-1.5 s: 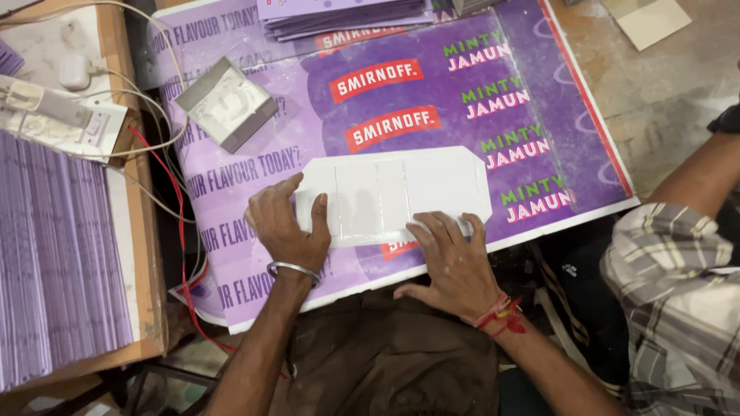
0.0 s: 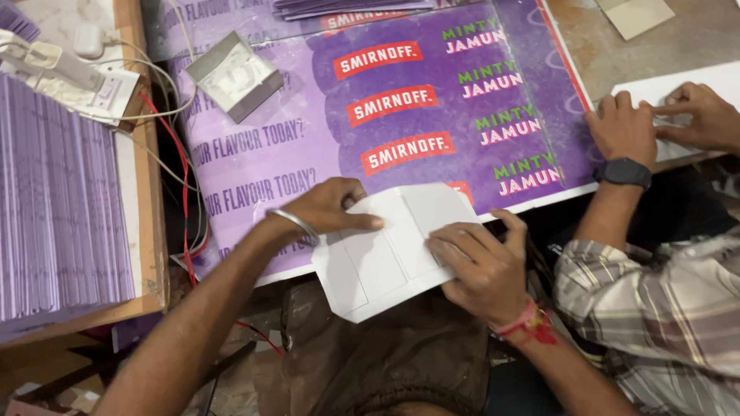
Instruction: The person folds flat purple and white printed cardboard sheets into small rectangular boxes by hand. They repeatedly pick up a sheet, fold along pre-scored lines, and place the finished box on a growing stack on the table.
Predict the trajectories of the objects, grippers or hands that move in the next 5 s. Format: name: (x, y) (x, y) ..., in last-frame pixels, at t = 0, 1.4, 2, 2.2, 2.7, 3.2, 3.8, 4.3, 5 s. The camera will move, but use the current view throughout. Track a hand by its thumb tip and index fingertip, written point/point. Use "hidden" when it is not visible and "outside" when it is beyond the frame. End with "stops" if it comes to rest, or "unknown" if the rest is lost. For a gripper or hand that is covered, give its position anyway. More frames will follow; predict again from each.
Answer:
purple and white cardboard sheet: (395, 250) (358, 224) (353, 229) (355, 232) (360, 227) (361, 213) (344, 222) (338, 231) (353, 230)
left hand: (379, 229)/(361, 217) (366, 219)/(334, 188) (399, 231)/(353, 187) (352, 244)/(305, 207) (291, 237)/(246, 212) (322, 249)/(318, 222) (316, 217)/(312, 197) (380, 235)/(333, 195) (348, 235)/(344, 198)
right hand: (444, 260)/(430, 242) (388, 199)/(375, 185) (383, 202)/(376, 189) (366, 223)/(374, 189) (357, 218)/(362, 191) (418, 179)/(433, 134) (369, 207)/(361, 188) (371, 227)/(364, 196) (383, 249)/(391, 240)

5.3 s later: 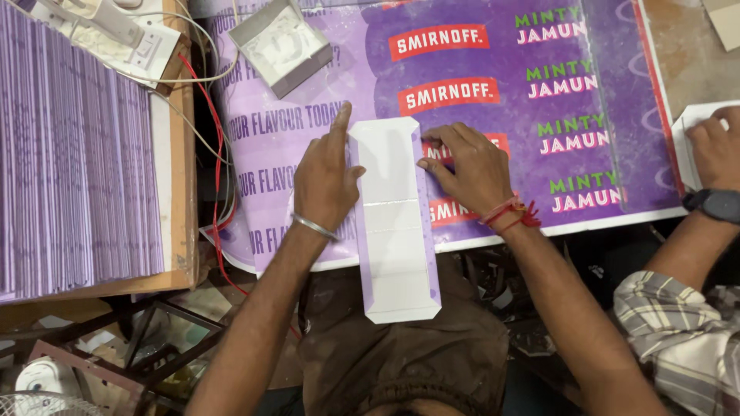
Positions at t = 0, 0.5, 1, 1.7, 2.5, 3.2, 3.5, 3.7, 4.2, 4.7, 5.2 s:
purple and white cardboard sheet: (394, 220) (391, 216) (399, 223) (403, 234) (395, 227) (397, 242) (375, 233) (403, 208) (410, 211) (405, 205) (405, 201)
left hand: (362, 176)/(346, 104) (354, 170)/(351, 88) (361, 165)/(365, 111) (374, 195)/(365, 165) (403, 181)/(375, 139) (397, 274)/(365, 239) (367, 214)/(387, 198) (413, 170)/(438, 150) (379, 200)/(381, 132) (383, 179)/(364, 85) (385, 177)/(360, 78)
right hand: (419, 167)/(428, 142) (413, 164)/(418, 129) (417, 162)/(420, 128) (416, 180)/(420, 119) (407, 173)/(402, 151) (416, 185)/(428, 149) (452, 234)/(451, 203) (424, 254)/(436, 214) (414, 181)/(419, 160) (420, 162)/(437, 124) (418, 162)/(440, 120)

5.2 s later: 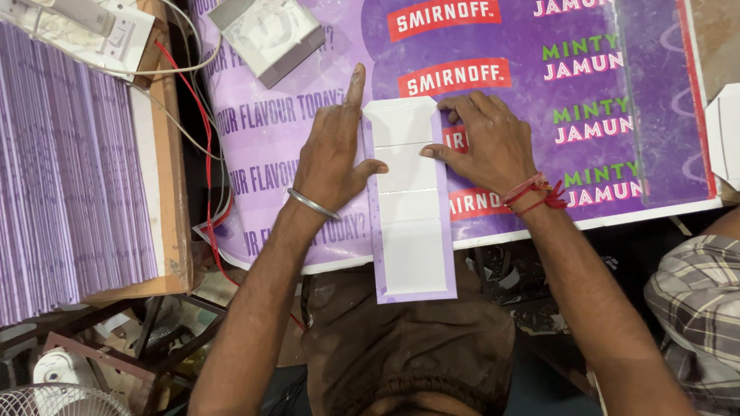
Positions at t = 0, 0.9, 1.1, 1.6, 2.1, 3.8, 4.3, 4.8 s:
purple and white cardboard sheet: (409, 201) (408, 200) (406, 211) (405, 223) (408, 224) outside hidden hidden
purple and white cardboard sheet: (726, 133) (726, 133) (726, 133) (726, 133) (726, 133) (726, 133) (475, 96) (451, 223)
left hand: (387, 174)/(357, 69) (398, 164)/(350, 108) (382, 159)/(374, 124) (377, 164)/(371, 145) (415, 190)/(366, 123) (392, 167)/(377, 154) (373, 155)/(361, 143) (381, 180)/(359, 157)
right hand: (422, 156)/(448, 110) (425, 150)/(447, 102) (425, 163)/(445, 85) (418, 151)/(417, 138) (426, 167)/(422, 139) outside (425, 148)/(464, 70) (424, 289)/(435, 237)

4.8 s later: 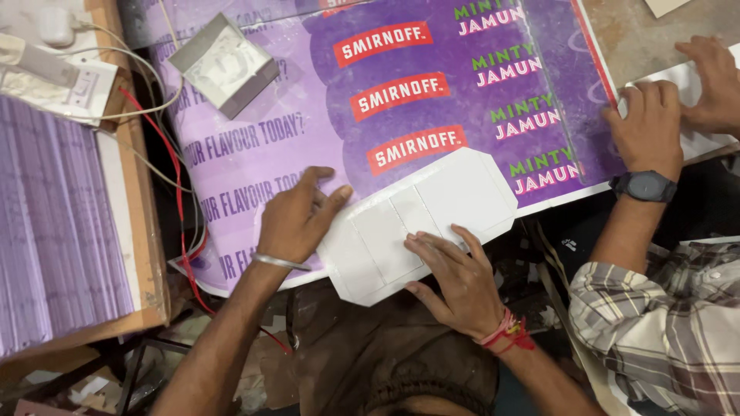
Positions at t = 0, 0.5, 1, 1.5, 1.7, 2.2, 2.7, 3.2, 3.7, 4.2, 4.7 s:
purple and white cardboard sheet: (416, 225) (424, 231) (387, 239) (367, 218) (370, 223) (368, 232) (368, 237) (384, 254) (384, 251) (372, 203) (402, 199)
left hand: (347, 192)/(327, 174) (352, 202)/(334, 192) (324, 220)/(323, 201) (317, 202)/(315, 186) (321, 212)/(320, 195) (394, 238)/(333, 186) (375, 238)/(321, 196) (323, 227)/(290, 198) (383, 291)/(355, 282) (358, 247)/(345, 221) (349, 259)/(337, 233)
right hand: (400, 292)/(403, 239) (413, 276)/(413, 255) (398, 236)/(401, 177) (386, 201)/(387, 173) (392, 203)/(387, 185) (393, 201)/(388, 191) (396, 199)/(394, 174) (378, 221)/(388, 199) (374, 231)/(391, 202) (397, 219)/(396, 182) (433, 211)/(444, 195)

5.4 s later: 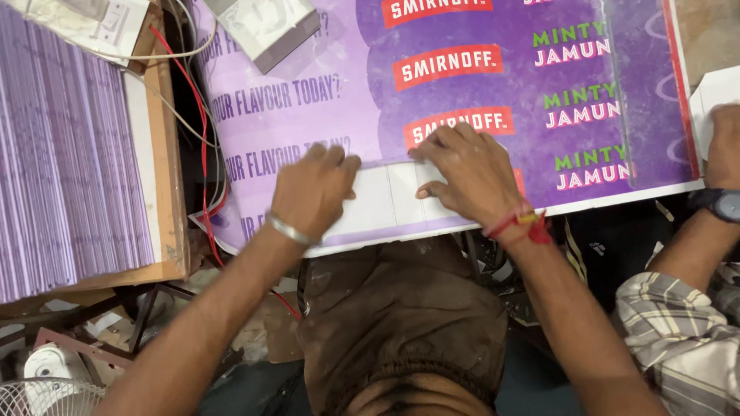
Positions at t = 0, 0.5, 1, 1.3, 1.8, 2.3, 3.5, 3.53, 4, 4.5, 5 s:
purple and white cardboard sheet: (399, 201) (395, 212) (400, 221) (397, 228) (395, 222) (389, 223) (391, 230) (391, 232) (388, 236) (385, 230) (421, 244)
left hand: (348, 190)/(351, 166) (429, 221)/(385, 168) (432, 240)/(405, 195) (411, 235)/(398, 189) (358, 172)/(335, 88) (356, 168)/(325, 76) (363, 162)/(331, 113) (361, 162)/(337, 115) (354, 172)/(344, 145) (390, 187)/(352, 134) (387, 233)/(347, 169)
right hand: (419, 197)/(415, 158) (417, 205)/(409, 177) (423, 203)/(431, 177) (432, 223)/(437, 215) (413, 155)/(421, 128) (411, 155)/(423, 124) (406, 164)/(420, 90) (406, 166)/(418, 88) (403, 167)/(403, 136) (417, 160)/(392, 136) (426, 164)/(396, 142)

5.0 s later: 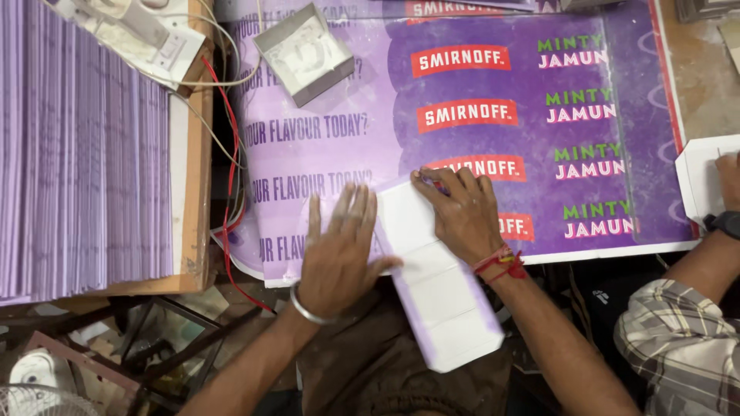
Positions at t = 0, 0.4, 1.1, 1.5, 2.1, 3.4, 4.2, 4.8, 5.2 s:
purple and white cardboard sheet: (432, 273) (438, 270) (444, 271) (444, 276) (459, 217) (413, 225) (419, 226) (421, 244) (425, 239)
left hand: (402, 259)/(369, 195) (399, 294)/(389, 270) (428, 238)/(380, 186) (414, 265)/(401, 235) (357, 237)/(387, 213) (375, 174)/(368, 96) (370, 174)/(389, 104) (399, 180)/(386, 152) (393, 188)/(381, 156)
right hand: (440, 198)/(415, 175) (436, 197)/(415, 178) (430, 198)/(417, 189) (434, 195)/(424, 173) (540, 202)/(536, 181) (437, 170)/(448, 143) (438, 167)/(450, 134) (444, 181)/(459, 137) (448, 174)/(435, 146)

